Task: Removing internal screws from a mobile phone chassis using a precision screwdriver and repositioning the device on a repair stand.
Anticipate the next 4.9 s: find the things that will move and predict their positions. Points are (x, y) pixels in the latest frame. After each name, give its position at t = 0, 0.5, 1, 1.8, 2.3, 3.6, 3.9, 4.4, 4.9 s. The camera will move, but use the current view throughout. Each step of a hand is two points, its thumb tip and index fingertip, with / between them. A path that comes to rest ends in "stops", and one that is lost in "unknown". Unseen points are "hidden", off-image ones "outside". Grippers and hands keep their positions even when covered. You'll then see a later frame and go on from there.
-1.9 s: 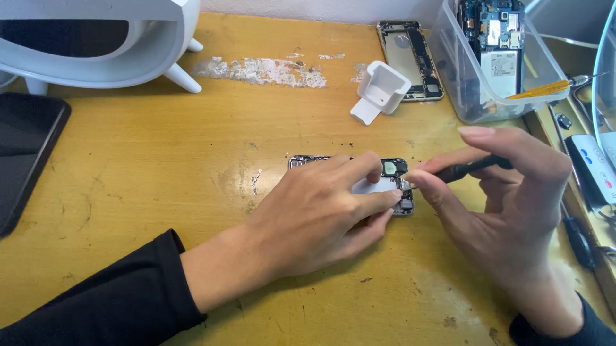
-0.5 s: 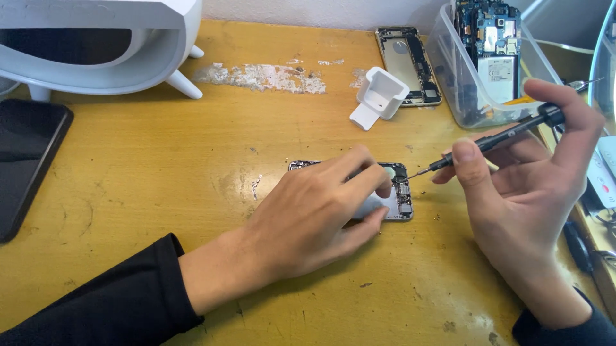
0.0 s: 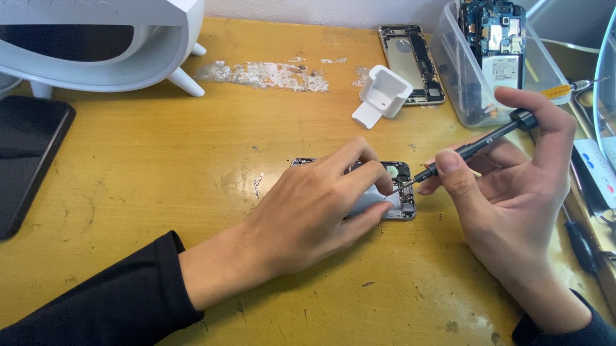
left hand: (387, 206)/(380, 192) (388, 202)/(376, 195) (387, 205)/(374, 197) (386, 206)/(373, 200) (382, 209)/(369, 200) (388, 208)/(385, 204) (386, 209)/(381, 204) (382, 209)/(372, 206) (380, 210)/(369, 205)
right hand: (438, 154)/(500, 102) (436, 156)/(497, 102) (434, 156)/(494, 104) (434, 159)/(497, 108) (433, 162)/(495, 109) (442, 154)/(501, 105) (437, 158)/(498, 108) (438, 155)/(502, 112) (428, 163)/(495, 115)

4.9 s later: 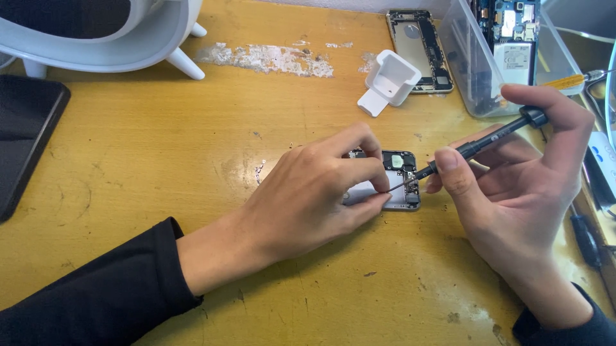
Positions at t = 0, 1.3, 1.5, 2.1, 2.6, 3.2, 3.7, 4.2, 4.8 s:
black precision screwdriver: (473, 148) (501, 147) (498, 146) (486, 143) (483, 139) (483, 139) (508, 133) (506, 125) (491, 140)
left hand: (385, 199)/(374, 194) (383, 197)/(380, 179) (382, 195)/(379, 179) (383, 197)/(376, 182) (384, 197)/(378, 182) (383, 197)/(380, 181) stops
right hand: (436, 151)/(510, 101) (461, 143)/(543, 95) (458, 142)/(535, 99) (445, 155)/(519, 96) (466, 154)/(515, 91) (443, 150)/(510, 97) (460, 130)/(551, 85) (466, 120)/(543, 75) (448, 137)/(530, 83)

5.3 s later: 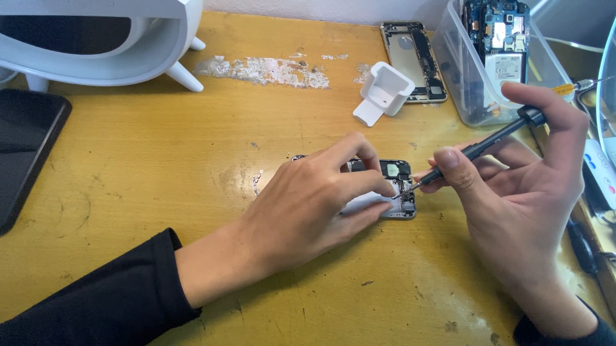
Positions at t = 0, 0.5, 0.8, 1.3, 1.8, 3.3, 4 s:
black precision screwdriver: (474, 151) (470, 153) (467, 155) (467, 155) (466, 155) (488, 163) (477, 163)
right hand: (439, 148)/(510, 97) (433, 151)/(505, 100) (429, 155)/(502, 101) (428, 156)/(501, 106) (427, 156)/(500, 106) (445, 154)/(515, 113) (443, 164)/(493, 119)

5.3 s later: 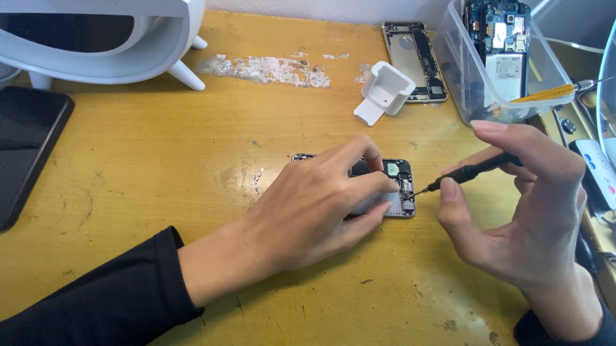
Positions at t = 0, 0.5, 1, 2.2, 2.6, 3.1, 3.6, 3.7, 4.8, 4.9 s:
black precision screwdriver: (472, 171) (477, 170) (473, 168) (506, 148) (498, 153) (491, 154) (490, 159) (476, 163) stops
left hand: (385, 205)/(380, 193) (384, 200)/(377, 196) (378, 202)/(382, 196) (378, 199)/(385, 194) (378, 199)/(386, 194) (378, 201)/(384, 194) (391, 211)/(385, 189) (391, 216)/(386, 192) (389, 208)/(380, 207) (389, 209)/(380, 206)
right hand: (444, 180)/(493, 131) (431, 173)/(511, 126) (428, 173)/(503, 125) (465, 142)/(549, 90) (461, 147)/(527, 99) (454, 149)/(517, 102) (444, 156)/(525, 111) (434, 165)/(516, 115) stops

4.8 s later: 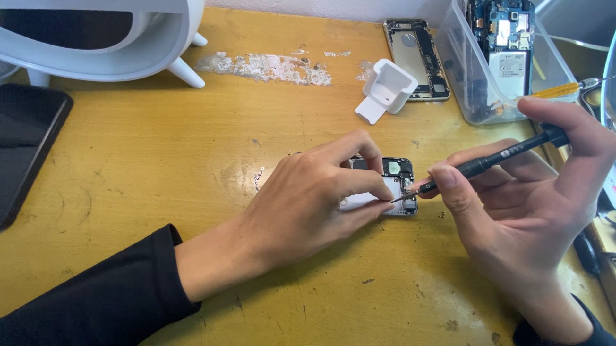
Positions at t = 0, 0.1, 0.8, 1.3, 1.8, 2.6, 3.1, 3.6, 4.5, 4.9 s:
right hand: (435, 165)/(521, 112) (435, 166)/(522, 113) (435, 168)/(518, 113) (437, 164)/(524, 110) (446, 150)/(530, 97) (449, 154)/(522, 117) (450, 154)/(521, 117) (444, 156)/(516, 118) stops

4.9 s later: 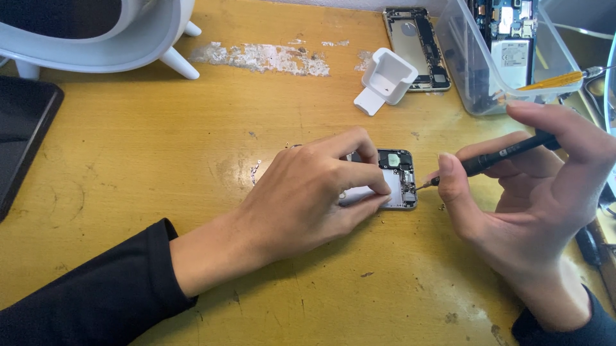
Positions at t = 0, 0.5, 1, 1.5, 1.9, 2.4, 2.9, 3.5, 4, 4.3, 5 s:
black precision screwdriver: (489, 161) (490, 161) (482, 156) (483, 155) (485, 155) (500, 158) (489, 165) (483, 166) (477, 165) stops
right hand: (444, 150)/(518, 109) (448, 151)/(520, 110) (436, 154)/(517, 105) (438, 153)/(520, 100) (440, 154)/(520, 102) (447, 149)/(534, 104) (449, 151)/(524, 115) (439, 156)/(511, 119) (425, 172)/(501, 119) (429, 169)/(488, 130) (429, 169)/(504, 112)

